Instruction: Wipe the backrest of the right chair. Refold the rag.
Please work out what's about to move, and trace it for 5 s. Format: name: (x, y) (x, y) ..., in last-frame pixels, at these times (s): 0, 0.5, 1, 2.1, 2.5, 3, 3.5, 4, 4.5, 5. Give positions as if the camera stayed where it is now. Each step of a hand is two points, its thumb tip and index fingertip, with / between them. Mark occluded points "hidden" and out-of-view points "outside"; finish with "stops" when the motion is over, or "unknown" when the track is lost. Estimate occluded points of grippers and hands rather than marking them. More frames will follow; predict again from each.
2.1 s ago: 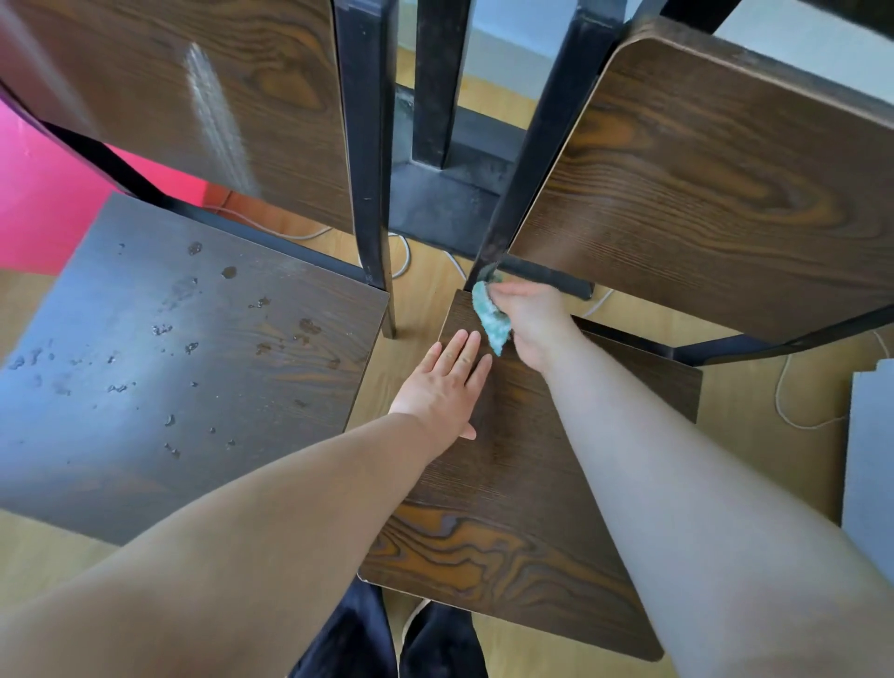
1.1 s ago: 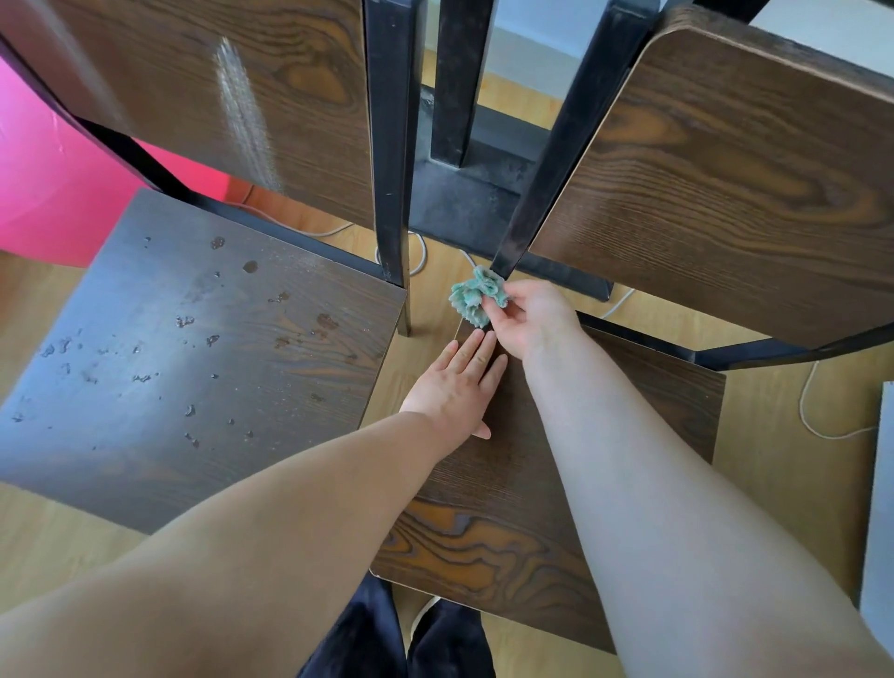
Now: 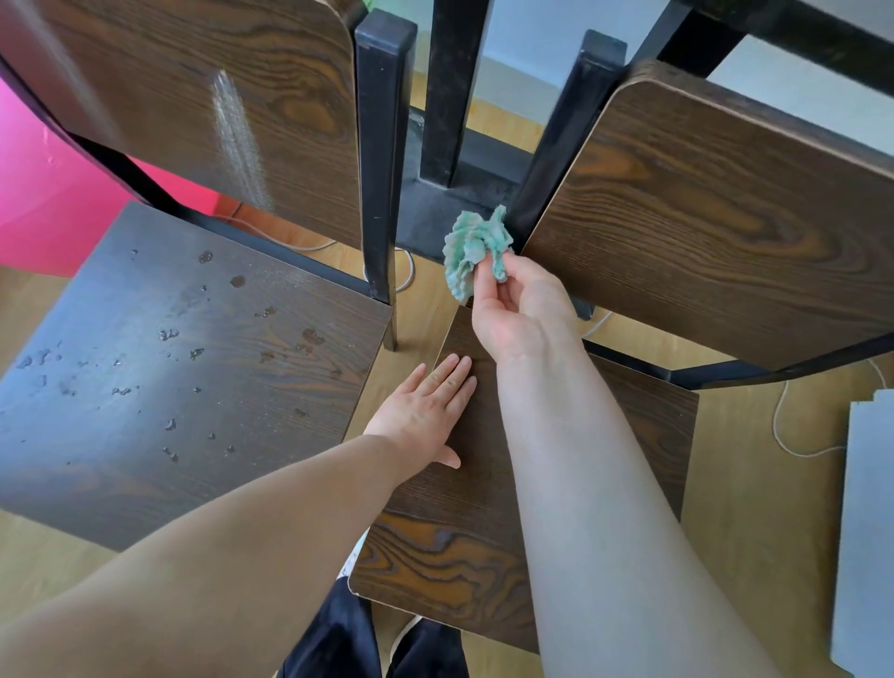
teal striped rag: (475, 247) (545, 216) (672, 441) (648, 518) (586, 492) (277, 441) outside (36, 261) (62, 302) (142, 431)
left hand: (464, 453)/(472, 371) (461, 451)/(474, 370) (521, 466)/(522, 400) (615, 535)/(621, 539) (560, 500)/(573, 501) (253, 446)/(255, 459) outside outside outside (38, 408)/(55, 409)
right hand: (490, 258)/(482, 254) (566, 228)/(564, 201) (704, 445)/(697, 422) (659, 573)/(663, 489) (603, 519)/(599, 460) (294, 453)/(291, 403) (98, 355)/(13, 346) (170, 267)/(147, 224) (202, 333)/(179, 321) (216, 480)/(215, 461)

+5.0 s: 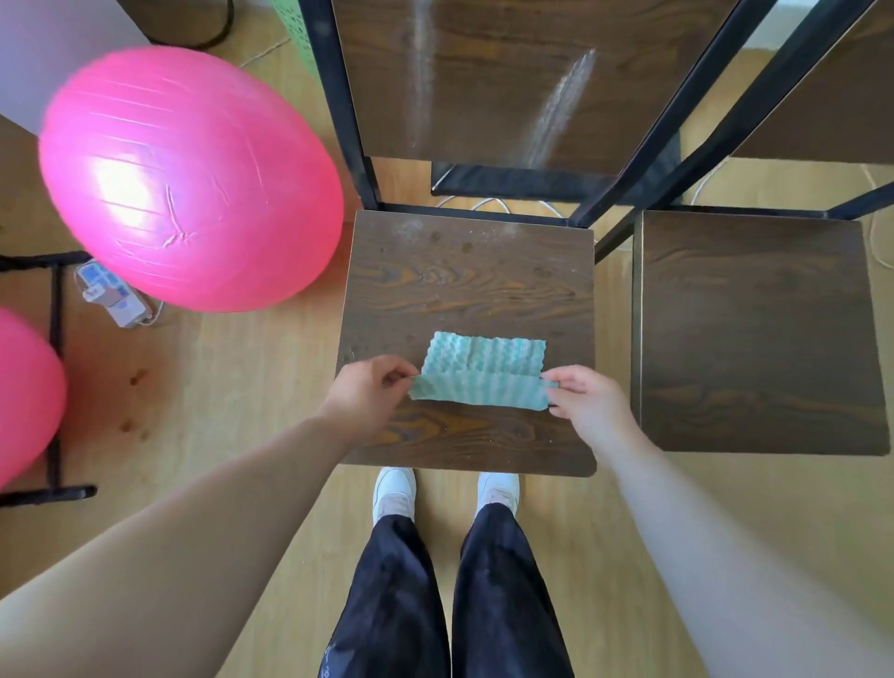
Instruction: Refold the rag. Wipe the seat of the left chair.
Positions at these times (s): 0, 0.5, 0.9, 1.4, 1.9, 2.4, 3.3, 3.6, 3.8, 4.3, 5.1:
teal striped rag: (483, 372) (482, 361) (480, 361) (473, 349) (489, 321) (520, 329) (526, 343) (531, 334) (530, 329) (582, 277) (559, 257)
left hand: (406, 378)/(415, 376) (423, 322)/(421, 311) (424, 340)/(418, 331) (429, 337)/(424, 329) (456, 305)/(477, 309) (495, 326)/(508, 315) (501, 339)/(513, 314) (506, 338)/(517, 313) (503, 333)/(514, 310) (402, 307)/(404, 298) (348, 302)/(341, 294)
right hand: (550, 389)/(544, 376) (546, 346)/(541, 329) (527, 357)/(538, 370) (518, 335)/(519, 333) (507, 302)/(501, 297) (542, 310)/(535, 300) (542, 354)/(531, 347) (545, 342)/(540, 331) (541, 334)/(537, 316) (584, 273)/(596, 258) (549, 255)/(560, 257)

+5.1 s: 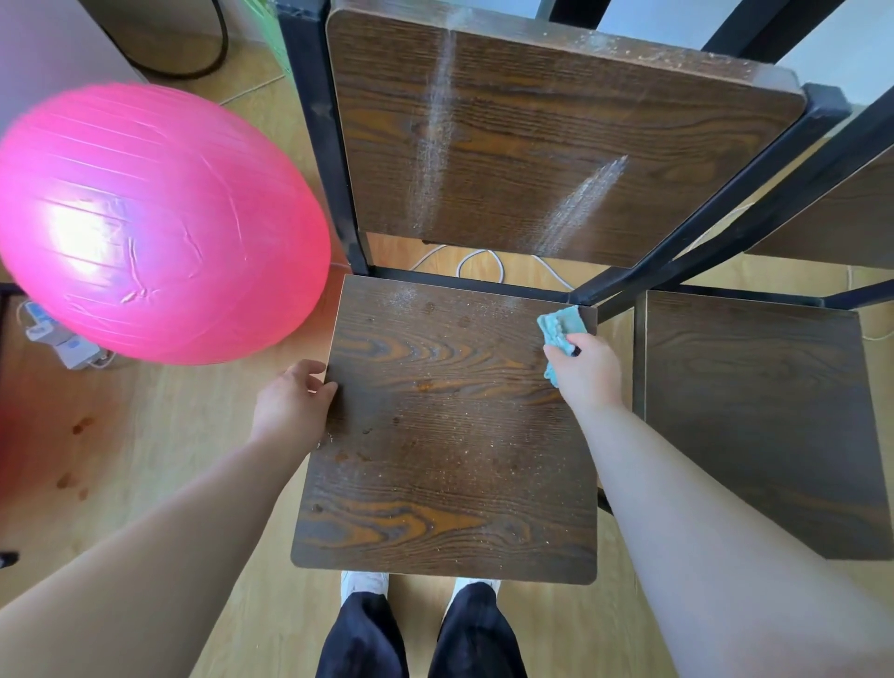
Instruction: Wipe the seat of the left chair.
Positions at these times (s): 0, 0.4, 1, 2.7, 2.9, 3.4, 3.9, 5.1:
teal striped rag: (562, 338) (552, 337) (502, 311) (332, 505) (362, 379) (356, 296) (326, 449) (432, 282)
left hand: (329, 379)/(321, 367) (331, 379)/(323, 365) (326, 393)/(324, 370) (285, 402)/(290, 376) (273, 410)/(277, 386) (274, 401)/(273, 376) (273, 391)/(269, 362) (357, 377)/(350, 325)
right hand: (551, 337)/(562, 337) (541, 334)/(572, 322) (511, 307)/(515, 294) (334, 504)/(318, 530) (376, 382)/(354, 363) (359, 292)/(360, 280) (338, 445)/(310, 432) (442, 271)/(430, 258)

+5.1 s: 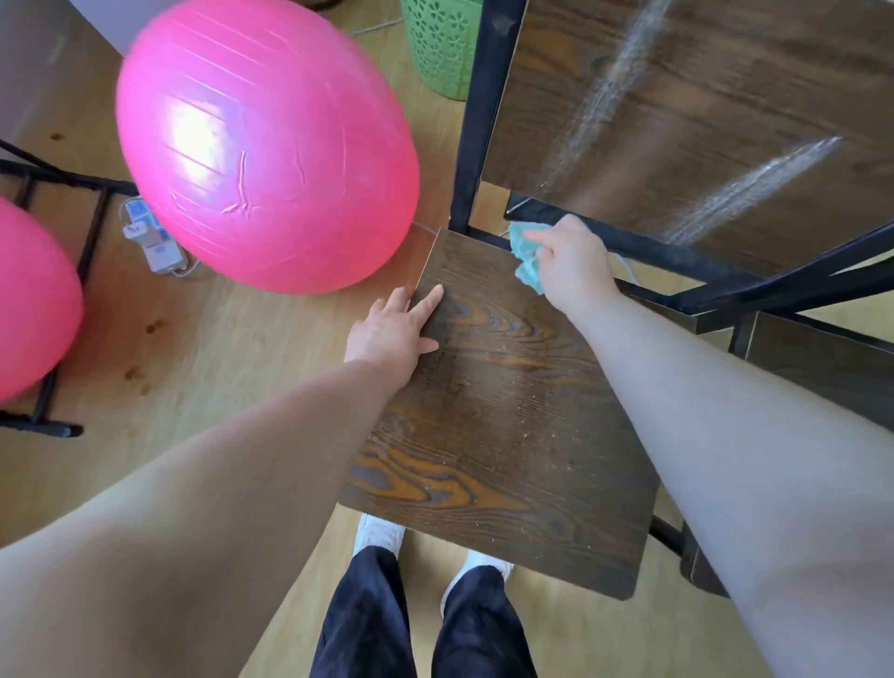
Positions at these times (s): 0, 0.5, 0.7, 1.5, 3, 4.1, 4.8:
teal striped rag: (529, 253) (490, 305) (483, 322) (432, 499) (526, 356) (530, 399) (577, 351)
right hand: (545, 243)/(532, 228) (498, 300)/(491, 294) (494, 324)/(483, 307) (446, 524)/(416, 493) (532, 350)/(538, 363) (546, 402)/(528, 392) (579, 357)/(577, 362)

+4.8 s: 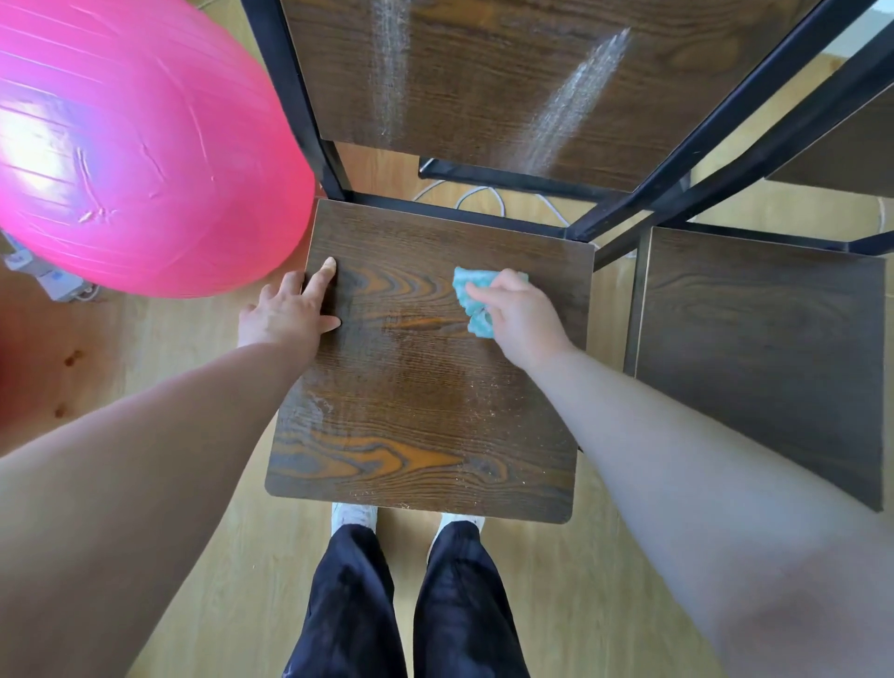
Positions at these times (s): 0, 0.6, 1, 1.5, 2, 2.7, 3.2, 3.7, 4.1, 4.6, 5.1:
teal striped rag: (478, 298) (456, 451) (468, 410) (527, 237) (515, 321) (500, 489) (585, 256) (576, 255) (572, 318) (557, 442) (545, 512)
left hand: (330, 311)/(322, 254) (372, 329)/(375, 270) (384, 333)/(386, 277) stops
right hand: (480, 303)/(481, 308) (469, 467)/(443, 444) (482, 417)/(459, 399) (533, 225)/(537, 229) (519, 328)/(517, 332) (513, 503)/(486, 478) (603, 252)/(590, 251) (589, 251)/(579, 245) (580, 317)/(569, 306) (569, 449)/(548, 434) (560, 522)/(535, 499)

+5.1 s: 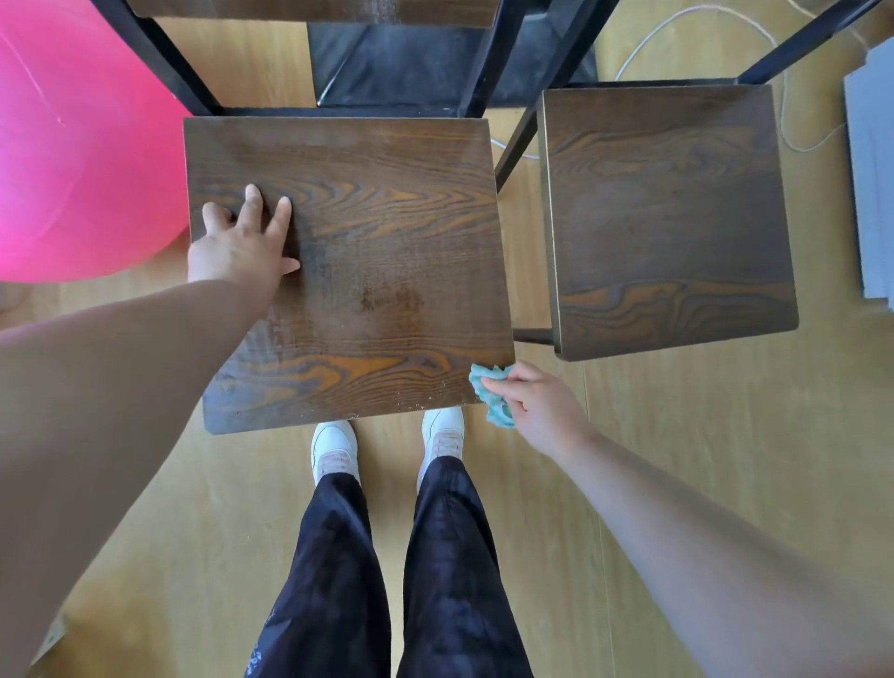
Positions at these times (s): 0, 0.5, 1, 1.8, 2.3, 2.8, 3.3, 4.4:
teal striped rag: (493, 391) (497, 379) (433, 393) (225, 432) (223, 486) (463, 295) (498, 242) (440, 234)
left hand: (295, 252)/(281, 192) (297, 264)/(279, 211) (309, 314)/(303, 262) (283, 322)/(293, 271) (289, 320)/(292, 263) (392, 271)/(385, 223) (459, 242)/(455, 235) (408, 230)/(407, 221)
right hand: (509, 397)/(482, 383) (512, 389)/(502, 360) (447, 407)/(437, 377) (245, 446)/(222, 418) (243, 470)/(207, 464) (471, 306)/(456, 262) (511, 253)/(500, 218) (466, 219)/(466, 192)

